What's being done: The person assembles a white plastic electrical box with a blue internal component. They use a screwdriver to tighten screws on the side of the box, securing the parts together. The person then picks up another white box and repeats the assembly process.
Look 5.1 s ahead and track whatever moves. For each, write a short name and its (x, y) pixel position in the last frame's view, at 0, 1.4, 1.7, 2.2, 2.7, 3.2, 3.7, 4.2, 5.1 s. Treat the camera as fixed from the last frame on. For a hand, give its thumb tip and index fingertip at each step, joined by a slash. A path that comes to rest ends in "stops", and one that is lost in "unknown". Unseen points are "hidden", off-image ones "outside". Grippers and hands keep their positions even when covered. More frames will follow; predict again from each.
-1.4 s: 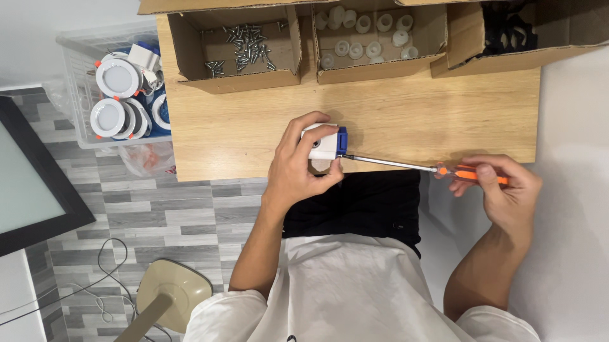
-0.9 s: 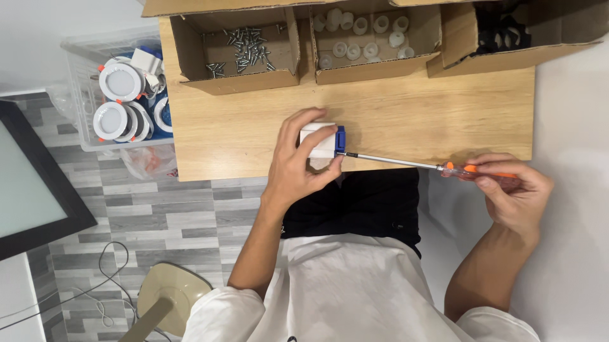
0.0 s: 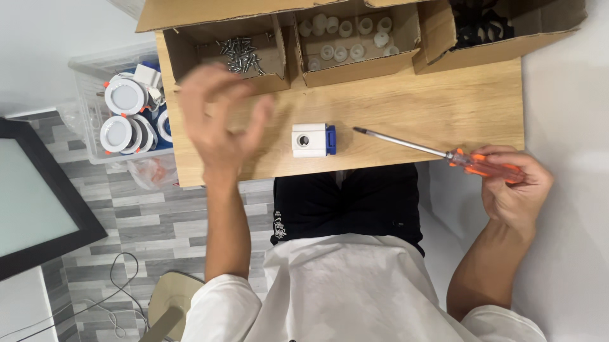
white plastic box with blue end: (313, 141) (320, 149) (320, 149) (321, 153) (322, 157) (323, 154) (327, 158) (323, 154) (317, 150)
orange-handled screwdriver: (441, 154) (426, 162) (424, 165) (421, 163) (421, 161) (420, 161) (420, 163) (419, 168) (425, 173)
left hand: (265, 94)/(247, 89) (341, 161)/(334, 145) (345, 165)/(334, 146) (344, 166)/(335, 148) (348, 170)/(339, 150) (347, 169)/(341, 148) (348, 174)/(341, 152) (333, 164)/(338, 151) (328, 158)/(333, 148)
right hand: (490, 178)/(491, 161) (483, 167)/(478, 157) (468, 162)/(462, 161) (454, 180)/(462, 154) (450, 177)/(464, 164) (449, 175)/(462, 159) (454, 168)/(455, 162) (461, 161)/(451, 167) (466, 183)/(476, 166)

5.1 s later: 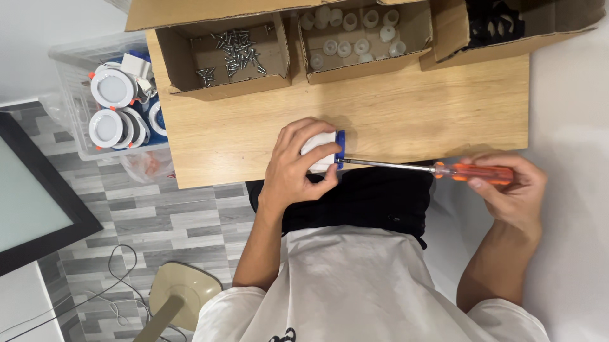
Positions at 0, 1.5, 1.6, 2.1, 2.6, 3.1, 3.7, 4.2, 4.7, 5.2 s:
orange-handled screwdriver: (429, 169) (431, 164) (433, 164) (447, 163) (456, 156) (451, 158) (438, 161) (434, 160) stops
left hand: (334, 159)/(340, 149) (338, 158)/(338, 149) (340, 158)/(338, 151) (302, 130)/(304, 131) (310, 118)/(286, 120) (347, 163)/(332, 131) (349, 160)/(337, 150) (348, 159)/(345, 146) stops
right hand: (470, 180)/(481, 163) (466, 176)/(479, 170) (472, 179)/(484, 175) (490, 179)/(503, 178) (510, 174)/(517, 165) (509, 171)/(512, 164) (490, 167)/(496, 159) (485, 164)/(489, 157) (490, 160)/(488, 153) (469, 174)/(478, 164)

